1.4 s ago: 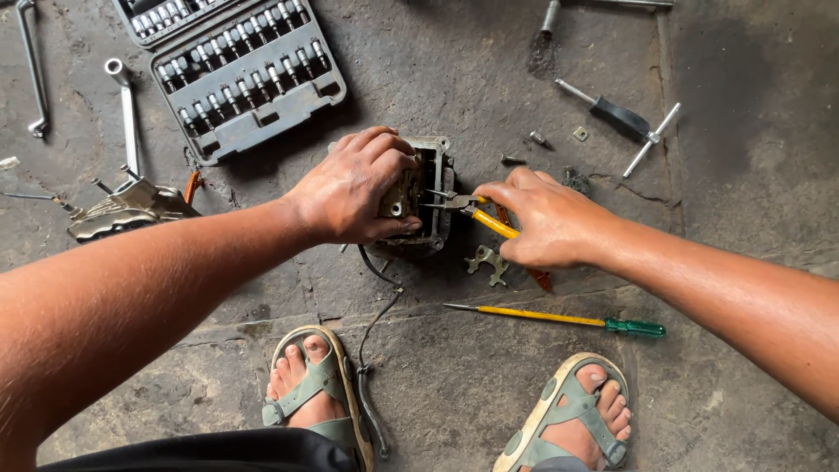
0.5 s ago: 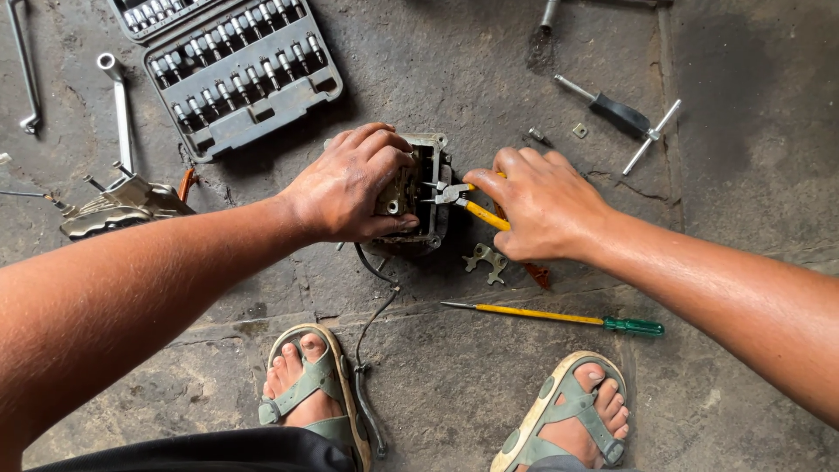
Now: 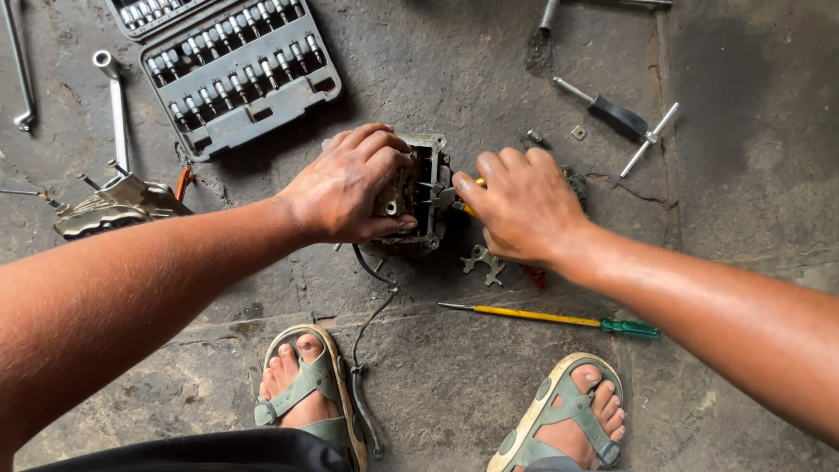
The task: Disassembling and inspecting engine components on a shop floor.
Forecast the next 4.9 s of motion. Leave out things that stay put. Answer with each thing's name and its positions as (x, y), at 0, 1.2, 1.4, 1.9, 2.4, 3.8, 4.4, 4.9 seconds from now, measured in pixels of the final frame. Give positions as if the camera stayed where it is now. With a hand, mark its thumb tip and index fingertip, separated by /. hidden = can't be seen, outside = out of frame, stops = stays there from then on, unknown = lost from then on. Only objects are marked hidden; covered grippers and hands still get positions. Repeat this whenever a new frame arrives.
yellow-handled circlip pliers: (464, 202) (466, 205) (469, 206) (465, 207) (458, 204) (460, 201) (539, 190) (589, 173)
left hand: (406, 227)/(407, 165) (405, 228)/(406, 166) (407, 228)/(405, 165) (405, 229)/(403, 165) (402, 229)/(401, 165) (403, 230)/(405, 167) (403, 230)/(400, 162) (395, 233)/(411, 148)
right hand: (495, 215)/(468, 186) (491, 240)/(468, 195) (501, 233)/(472, 194) (498, 234)/(471, 194) (484, 224)/(466, 189) (489, 217)/(471, 194) (544, 219)/(542, 184) (546, 216)/(555, 165)

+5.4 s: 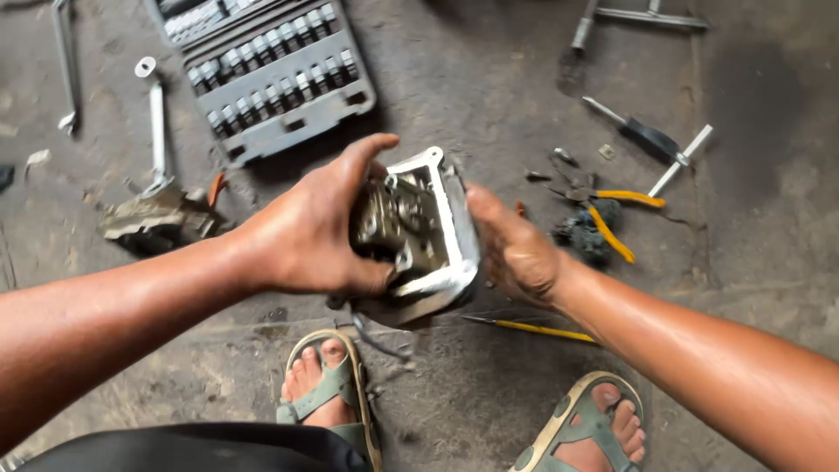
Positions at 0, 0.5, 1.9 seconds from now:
cylinder head with brass-coloured rocker assembly: (412, 239) (414, 229) (431, 244)
left hand: (391, 280)/(390, 134) (312, 195)/(379, 208) (260, 291)/(289, 186)
right hand: (474, 188)/(429, 174) (435, 153)/(379, 178) (512, 151)/(445, 174)

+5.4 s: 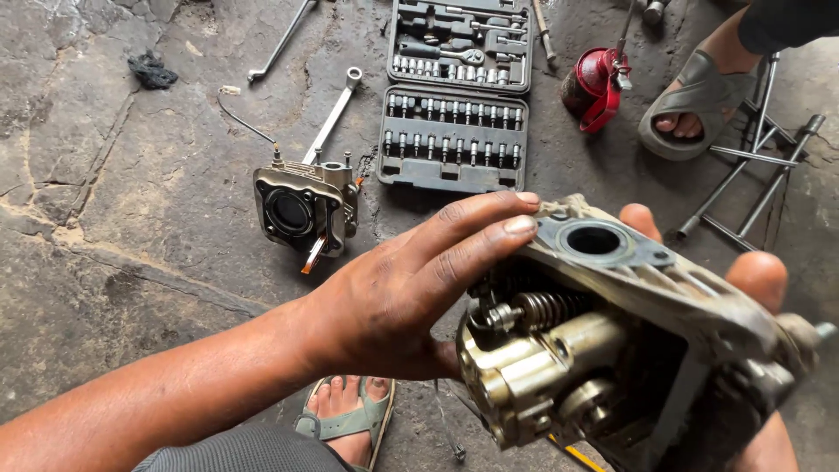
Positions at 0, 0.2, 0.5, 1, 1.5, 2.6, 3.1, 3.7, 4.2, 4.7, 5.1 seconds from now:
cylinder head with brass-coloured rocker assembly: (623, 347) (633, 351) (661, 352) (659, 356) (507, 303) (499, 310) stops
left hand: (504, 376)/(519, 225) (506, 368)/(531, 242) (503, 348)/(556, 284) (526, 375)/(560, 245) (479, 360)/(475, 240) (482, 322)/(465, 301) (469, 326)/(463, 299) (467, 320)/(473, 307) (472, 320)/(472, 301) (483, 324)/(463, 295) (482, 324)/(463, 296)

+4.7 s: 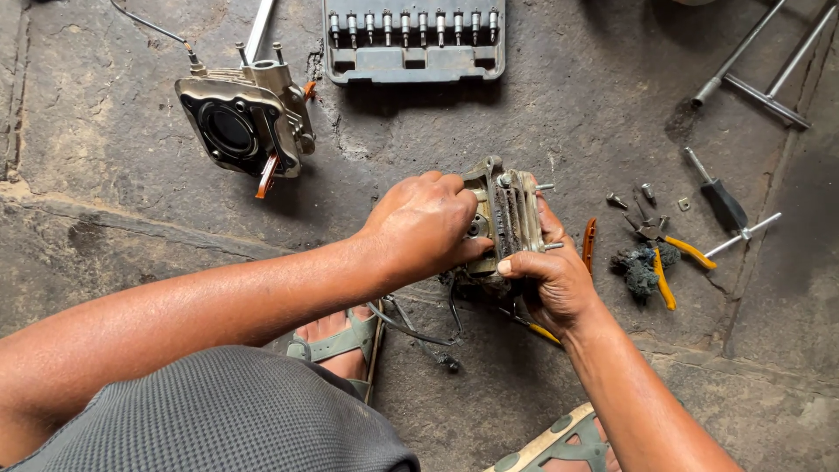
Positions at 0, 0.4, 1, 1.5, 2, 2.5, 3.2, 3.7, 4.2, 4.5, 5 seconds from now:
yellow-handled circlip pliers: (663, 248) (663, 248) (663, 248) (663, 248) (663, 248) (663, 248) (663, 248) (663, 248) (686, 281) (693, 277) (631, 308)
cylinder head with brass-coloured rocker assembly: (501, 229) (499, 229) (497, 229) (499, 227) (498, 229) (499, 229) (497, 221) (524, 230) (538, 230) (547, 229) (559, 229)
left hand: (482, 248)/(458, 217) (480, 249)/(457, 219) (474, 250)/(459, 222) (474, 247)/(458, 223) (473, 245)/(459, 225) (469, 247)/(459, 224) (478, 261)/(466, 165) (520, 257)/(483, 183) (539, 256)/(511, 154) (540, 262)/(525, 153) (551, 267)/(534, 153)
right hand: (505, 269)/(511, 183) (504, 269)/(506, 186) (501, 269)/(509, 181) (503, 269)/(510, 182) (502, 266)/(503, 188) (507, 264)/(506, 188) (532, 233)/(541, 185) (659, 315)/(669, 272) (600, 321)/(629, 247) (633, 313)/(638, 254) (574, 354)/(551, 304)

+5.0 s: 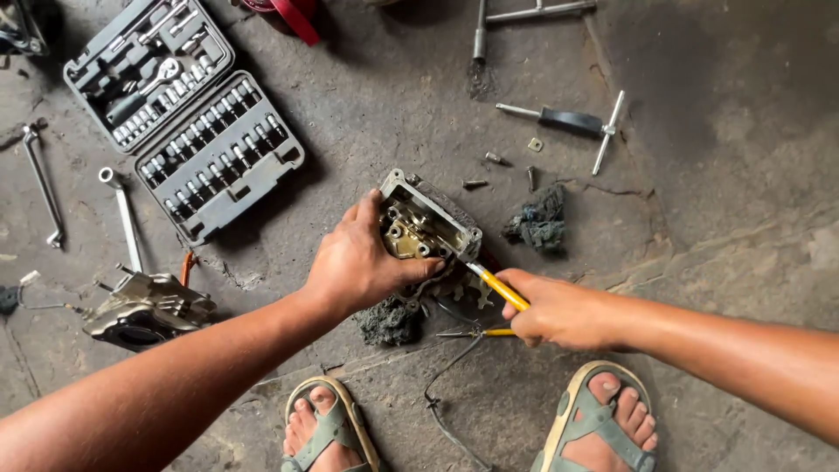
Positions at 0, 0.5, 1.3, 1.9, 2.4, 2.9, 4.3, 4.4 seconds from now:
yellow-handled circlip pliers: (488, 278) (478, 261) (472, 268) (476, 265) (469, 263) (465, 270) (565, 260) hidden
cylinder head with brass-coloured rocker assembly: (426, 233) (426, 232) (426, 232) (421, 230) (422, 228) (416, 232) (412, 244) (412, 244)
left hand: (434, 272)/(366, 190) (441, 267)/(367, 187) (440, 263)/(368, 186) (436, 260)/(366, 187) (434, 258)/(367, 182) (433, 267)/(365, 187) (330, 337)/(311, 303) (344, 323)/(326, 294)
right hand: (515, 331)/(491, 288) (494, 310)/(484, 267) (487, 318)/(485, 285) (489, 307)/(481, 282) (487, 305)/(485, 281) (479, 309)/(468, 284) (568, 234)/(552, 198) (597, 213)/(584, 185)

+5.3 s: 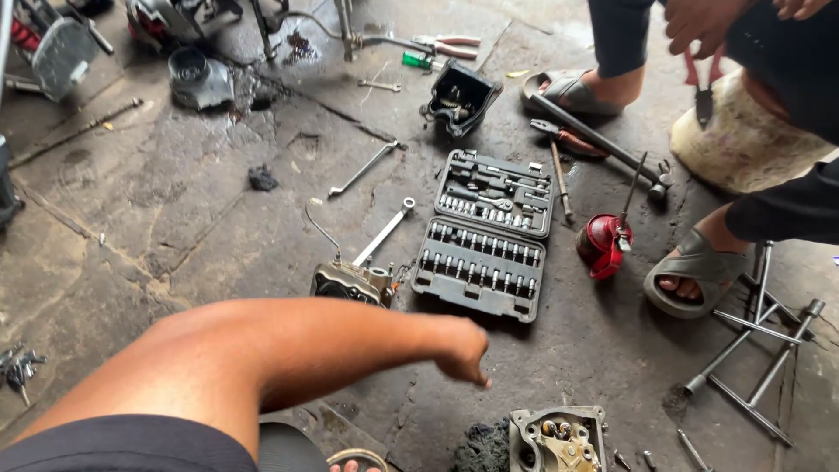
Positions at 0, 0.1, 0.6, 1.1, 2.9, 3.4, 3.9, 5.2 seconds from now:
yellow-handled circlip pliers: hidden hidden hidden hidden hidden hidden (721, 442) outside
black valve cover holding bolts: (460, 98) (460, 98) (460, 98) (466, 62) (470, 66) (490, 74) stops
left hand: (490, 387)/(459, 363) (493, 367)/(464, 343) (428, 170)/(416, 163) (457, 86)/(457, 84) (447, 89)/(452, 86) outside (599, 128)/(594, 137) (472, 422)/(468, 402)

